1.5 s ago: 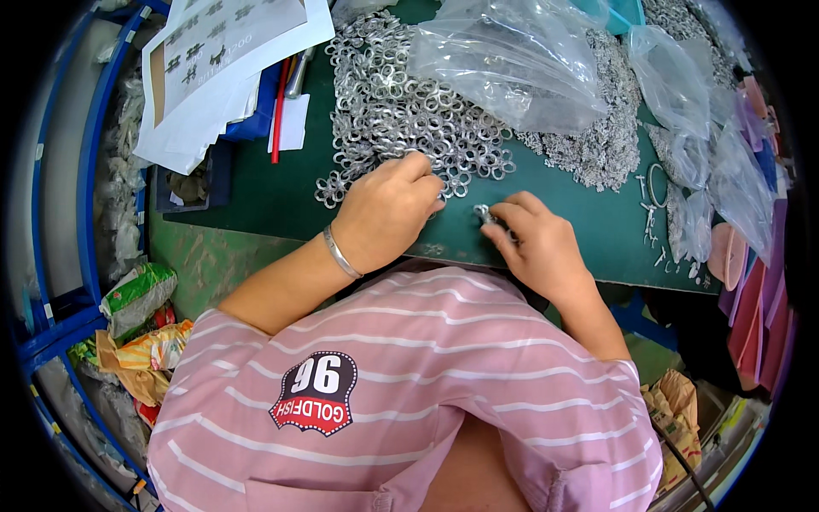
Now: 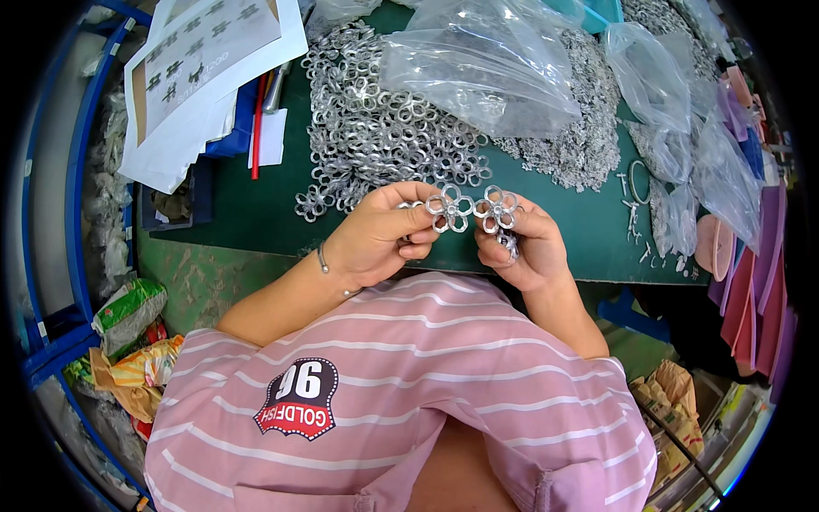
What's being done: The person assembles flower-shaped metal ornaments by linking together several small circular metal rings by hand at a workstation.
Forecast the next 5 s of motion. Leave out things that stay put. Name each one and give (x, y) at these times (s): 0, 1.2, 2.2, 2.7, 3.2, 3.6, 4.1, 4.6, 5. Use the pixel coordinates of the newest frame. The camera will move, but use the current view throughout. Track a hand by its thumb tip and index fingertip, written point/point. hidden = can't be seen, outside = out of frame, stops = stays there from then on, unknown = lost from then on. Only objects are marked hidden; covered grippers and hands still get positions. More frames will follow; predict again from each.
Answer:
silver flower ornament: hidden (390, 222) (452, 207) (448, 209) hidden hidden hidden hidden hidden
silver flower ornament: hidden (468, 216) (498, 207) (505, 209) (495, 211) (469, 213) (465, 216) (466, 217) (461, 227)
bunch of silver flower ornaments: hidden hidden (401, 203) (403, 213) (415, 227) (420, 210) (418, 205) stops
bunch of silver flower ornaments: (508, 242) (492, 227) (516, 229) (514, 238) (507, 238) (531, 220) (513, 224) (512, 223) (500, 231)
left hand: (432, 207)/(444, 198) (367, 201)/(368, 200) (436, 207)/(444, 205) (432, 209)/(446, 207) (435, 200)/(450, 205) (448, 204)/(457, 199) (450, 214)/(453, 199) (455, 218)/(452, 205) (451, 211)/(448, 208)
right hand: (508, 205)/(496, 209) (477, 235)/(478, 211) (506, 205)/(499, 207) (520, 205)/(505, 200) (505, 211)/(496, 205) (497, 212)/(496, 200) (480, 221)/(480, 204) (479, 220)/(475, 207) (466, 236)/(466, 208)

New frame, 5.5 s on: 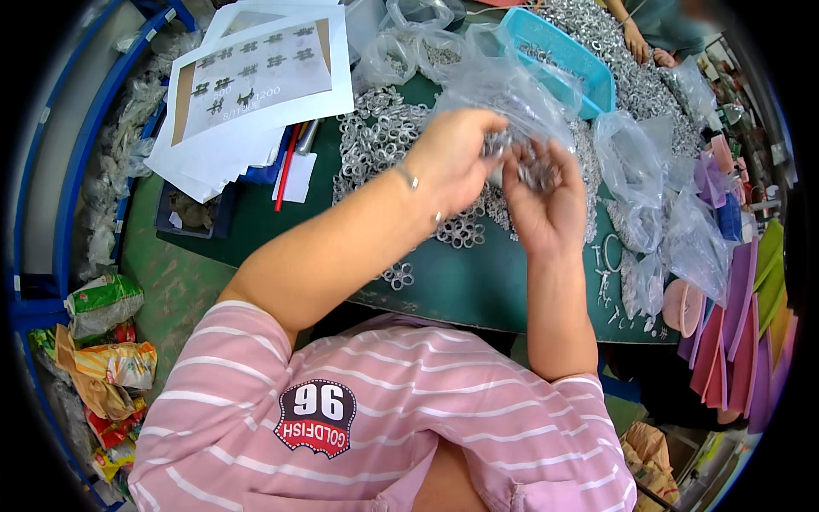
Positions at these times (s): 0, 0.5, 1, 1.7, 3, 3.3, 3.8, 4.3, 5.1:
silver flower ornament: hidden hidden (467, 267) (455, 279) (456, 263) (456, 262) (458, 265) (405, 247) hidden
silver flower ornament: hidden hidden (487, 276) (490, 274) (498, 264) (493, 267) (497, 267) hidden hidden
silver flower ornament: hidden hidden hidden hidden hidden hidden hidden (490, 266) (510, 270)
silver flower ornament: hidden hidden hidden hidden hidden hidden hidden (453, 242) (456, 273)
large clear plastic bag: (505, 109) (526, 114) (486, 150) stops
left hand: (499, 118)/(510, 118) (491, 80)/(497, 79) (449, 270)/(458, 261) (449, 272)/(455, 264) (444, 259)/(458, 255) (446, 260)/(454, 258) (446, 261)/(455, 259) (401, 230)/(410, 231) (451, 266)/(458, 258)
right hand: (550, 144)/(535, 137) (513, 179)/(503, 169) (497, 271)/(496, 262) (496, 254)/(498, 248) (510, 260)/(499, 256) (505, 266)/(496, 262) (512, 267)/(502, 263) (502, 270)/(505, 262) (522, 272)/(512, 263)

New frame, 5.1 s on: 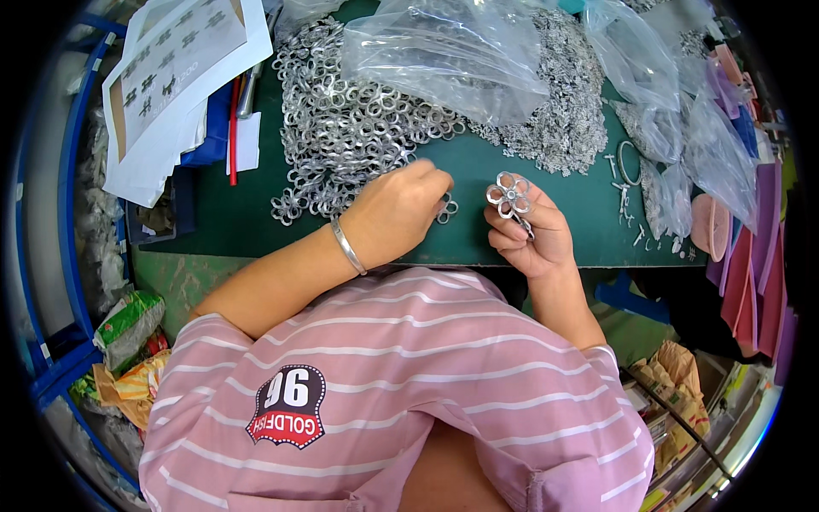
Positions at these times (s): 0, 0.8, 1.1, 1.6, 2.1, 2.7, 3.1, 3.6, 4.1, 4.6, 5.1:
silver flower ornament: (508, 195) (509, 201) (513, 203) (498, 198) (490, 195) (485, 192) (486, 191) (543, 153) outside hidden hidden
silver flower ornament: hidden hidden hidden hidden hidden hidden (374, 219) (374, 219) (374, 219) (379, 216) (442, 201)
bunch of silver flower ornaments: hidden (423, 201) (414, 210) (397, 227) (367, 208) (362, 232) hidden hidden hidden hidden hidden
left hand: (437, 199)/(444, 188) (443, 204)/(445, 198) (428, 195)/(440, 192) (412, 206)/(430, 197) (402, 213)/(395, 204) (388, 242)/(389, 225) outside unknown
right hand: (523, 195)/(509, 185) (524, 199)/(511, 190) (526, 200)/(508, 193) (509, 198)/(492, 184) (505, 193)/(493, 183) (498, 188)/(490, 181) (499, 189)/(492, 180) (560, 147)/(556, 128) outside (400, 225)/(400, 212) (470, 202)/(467, 192)

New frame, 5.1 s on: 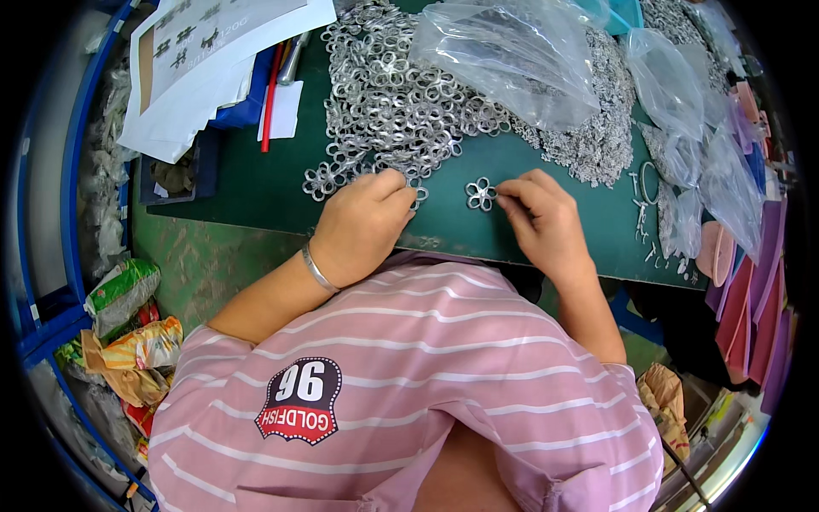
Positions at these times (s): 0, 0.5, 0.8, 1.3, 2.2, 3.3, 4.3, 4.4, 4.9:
silver flower ornament: (481, 195) (494, 191) (494, 191) (494, 191) (494, 191) (503, 197) hidden hidden hidden
silver flower ornament: (413, 192) (441, 189) (446, 190) (443, 191) (466, 202) (455, 195) hidden hidden hidden
silver flower ornament: hidden hidden hidden hidden hidden hidden (393, 194) (394, 193) (420, 218)
bunch of silver flower ornaments: hidden hidden hidden hidden (418, 193) (413, 226) hidden hidden (397, 210)
bunch of silver flower ornaments: hidden hidden hidden hidden hidden (512, 233) (504, 190) (510, 192) hidden
left hand: (407, 211)/(414, 195) (429, 177)/(434, 169) (436, 198)/(438, 190) (434, 195)/(433, 191) (449, 199)/(453, 194) (439, 194)/(447, 192) (392, 209)/(394, 196) (394, 208)/(396, 195) (414, 214)/(416, 198)
right hand: (507, 200)/(506, 189) (523, 192)/(525, 184) (509, 218)/(509, 208) (657, 463)/(657, 471) (546, 179)/(546, 168) (510, 195)/(504, 194) (484, 186)/(486, 182) (492, 187)/(494, 184) (495, 192)/(496, 184)

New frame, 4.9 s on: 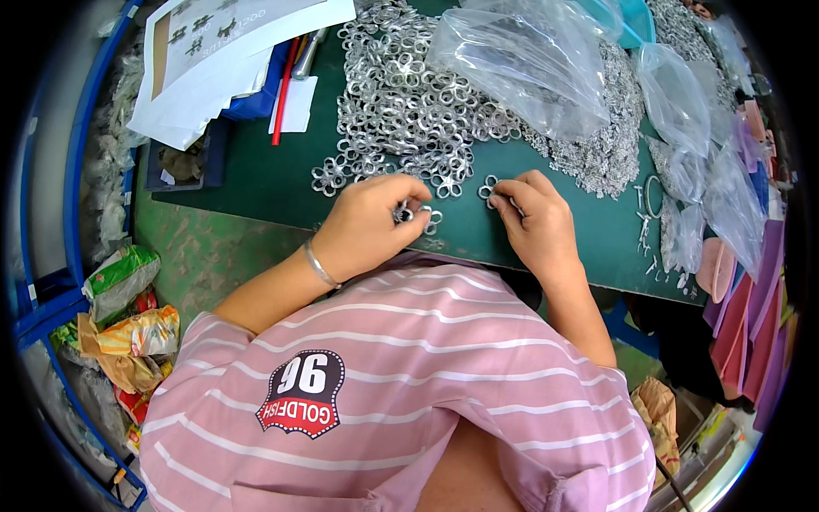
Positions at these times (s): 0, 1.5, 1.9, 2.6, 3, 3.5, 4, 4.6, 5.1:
silver flower ornament: (427, 220) (459, 208) (464, 213) (460, 212) (466, 215) (469, 210) (469, 211) (404, 182) hidden
silver flower ornament: (493, 192) (503, 208) (505, 209) (519, 220) hidden hidden hidden hidden hidden
silver flower ornament: hidden hidden hidden hidden hidden hidden hidden (447, 186) (474, 203)
bunch of silver flower ornaments: (404, 211) (418, 230) (419, 232) (419, 232) (418, 229) (421, 233) (419, 234) (376, 206) (383, 196)
bunch of silver flower ornaments: hidden (513, 237) (513, 237) (524, 222) (509, 224) (499, 237) (500, 240) hidden hidden
left hand: (422, 216)/(424, 200) (442, 199)/(446, 215) (445, 202)/(447, 213) (447, 201)/(445, 213) (452, 201)/(453, 210) (451, 201)/(453, 213) (450, 204)/(452, 218) (384, 174)/(396, 167) (406, 183)/(406, 184)
right hand: (502, 198)/(503, 190) (517, 203)/(500, 198) (517, 200)/(503, 199) (530, 189)/(519, 190) (484, 207)/(476, 212) (489, 207)/(482, 215) (487, 209)/(481, 219) (452, 205)/(455, 184) (482, 205)/(487, 200)

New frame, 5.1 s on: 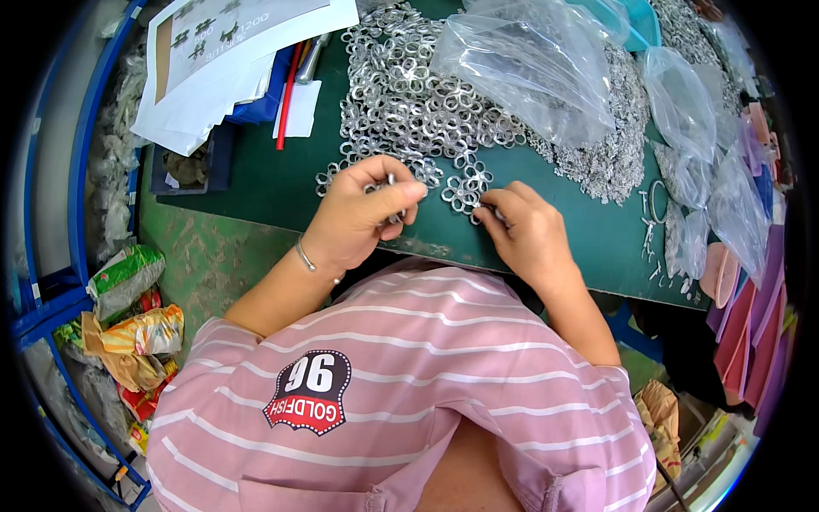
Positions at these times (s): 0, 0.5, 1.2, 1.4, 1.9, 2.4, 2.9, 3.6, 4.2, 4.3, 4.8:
silver flower ornament: (479, 209) (510, 211) (521, 218) (522, 218) (526, 225) hidden hidden hidden hidden hidden hidden
silver flower ornament: (458, 193) (455, 198) (452, 205) (451, 205) (455, 213) (459, 215) (479, 223) (470, 200) (472, 197) (473, 199) hidden
silver flower ornament: (476, 177) (476, 177) (476, 177) (476, 177) (476, 177) (479, 176) (531, 179) (530, 196) (533, 195) (533, 195) hidden
bunch of silver flower ornaments: (388, 202) hidden hidden hidden (432, 206) (435, 206) (438, 206) (443, 226) (443, 224) (444, 224) hidden
bunch of silver flower ornaments: hidden (531, 221) (530, 246) (531, 247) (531, 248) (530, 197) (544, 218) (540, 232) (543, 229) (542, 230) hidden
left hand: (411, 190)/(411, 190) (456, 211)/(466, 201) (446, 210)/(453, 199) (443, 215)/(450, 204) (439, 208)/(440, 201) (455, 222)/(451, 211) (465, 220)/(467, 214) (457, 193)/(468, 193) (459, 191)/(468, 197) (459, 191)/(473, 193) (460, 153)/(503, 168)
right hand: (487, 211)/(492, 206) (521, 215)/(523, 211) (538, 218)/(520, 208) (539, 217)/(522, 210) (542, 222)/(526, 215) (499, 188)/(504, 181) (545, 179)/(533, 180) (548, 193)/(536, 198) (551, 194)/(538, 196) (550, 193)/(538, 197) (448, 228)/(451, 194)

